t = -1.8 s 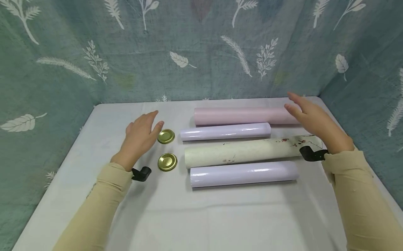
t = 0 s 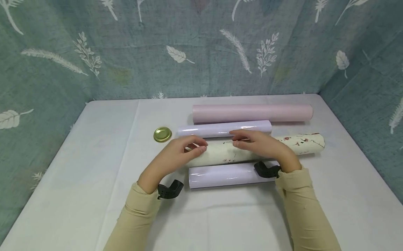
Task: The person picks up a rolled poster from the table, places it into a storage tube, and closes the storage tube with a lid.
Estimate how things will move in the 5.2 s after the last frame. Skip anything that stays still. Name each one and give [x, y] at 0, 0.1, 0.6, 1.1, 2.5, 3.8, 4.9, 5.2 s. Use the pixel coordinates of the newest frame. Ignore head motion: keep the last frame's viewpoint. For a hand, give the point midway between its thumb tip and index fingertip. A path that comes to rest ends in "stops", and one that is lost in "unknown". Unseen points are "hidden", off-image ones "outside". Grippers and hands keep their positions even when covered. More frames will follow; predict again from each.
glossy lavender rolled poster: [241, 174] [241, 174] [241, 174] [237, 172] [196, 154] [151, 140] [134, 129] [136, 128]
cream floral storage tube: [254, 150] [254, 150] [254, 149] [254, 146] [259, 145] [266, 138] [268, 136] [268, 135]
left hand: [198, 148] [200, 149] [208, 167] [202, 172] [151, 137] [97, 121] [76, 127] [81, 127]
right hand: [224, 139] [225, 139] [229, 145] [231, 144] [232, 143] [238, 138] [241, 137] [241, 135]

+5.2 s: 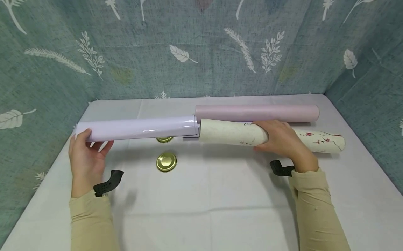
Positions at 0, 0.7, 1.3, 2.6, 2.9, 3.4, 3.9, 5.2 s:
glossy lavender rolled poster: [138, 129] [142, 131] [138, 132] [131, 133] [128, 131] [118, 129] [117, 120] [128, 121]
cream floral storage tube: [273, 137] [271, 135] [268, 137] [262, 137] [261, 137] [254, 136] [253, 133] [253, 140]
left hand: [83, 128] [88, 128] [84, 127] [74, 124] [68, 126] [62, 128] [113, 116] [129, 118]
right hand: [245, 137] [243, 135] [241, 138] [236, 139] [235, 139] [229, 137] [228, 133] [227, 141]

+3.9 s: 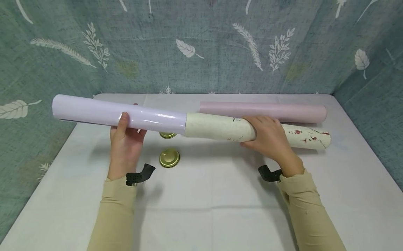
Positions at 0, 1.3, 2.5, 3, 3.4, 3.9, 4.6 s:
glossy lavender rolled poster: [122, 115] [133, 116] [139, 128] [137, 133] [137, 134] [138, 135] [142, 137]
cream floral storage tube: [259, 132] [259, 139] [258, 145] stops
left hand: [118, 110] [134, 113] [119, 118] [105, 118] [97, 120] [90, 122] [91, 123]
right hand: [233, 132] [232, 139] [230, 145] stops

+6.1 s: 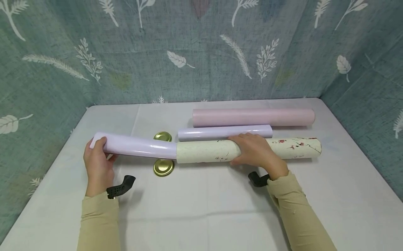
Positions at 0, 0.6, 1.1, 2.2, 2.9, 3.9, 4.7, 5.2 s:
glossy lavender rolled poster: [143, 148] [145, 148] [145, 150] [154, 152] [156, 152] [157, 152] stops
left hand: [95, 134] [100, 136] [99, 136] [109, 138] [111, 140] [123, 140] [128, 142] [127, 143]

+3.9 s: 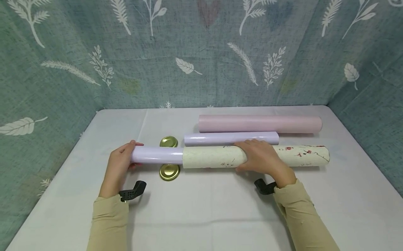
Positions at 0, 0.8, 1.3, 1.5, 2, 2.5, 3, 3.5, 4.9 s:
left hand: [131, 143] [136, 145] [135, 146] [135, 146] [136, 146] [137, 146] [139, 146] [137, 146] [144, 149]

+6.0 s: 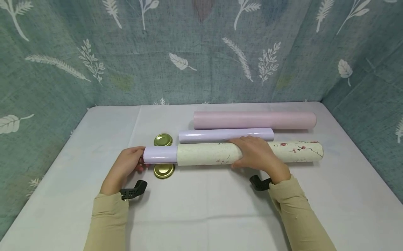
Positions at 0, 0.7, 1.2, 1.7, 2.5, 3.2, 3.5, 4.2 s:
left hand: [140, 150] [143, 149] [144, 146] [144, 146] [145, 145] [148, 146] [148, 146] [152, 147]

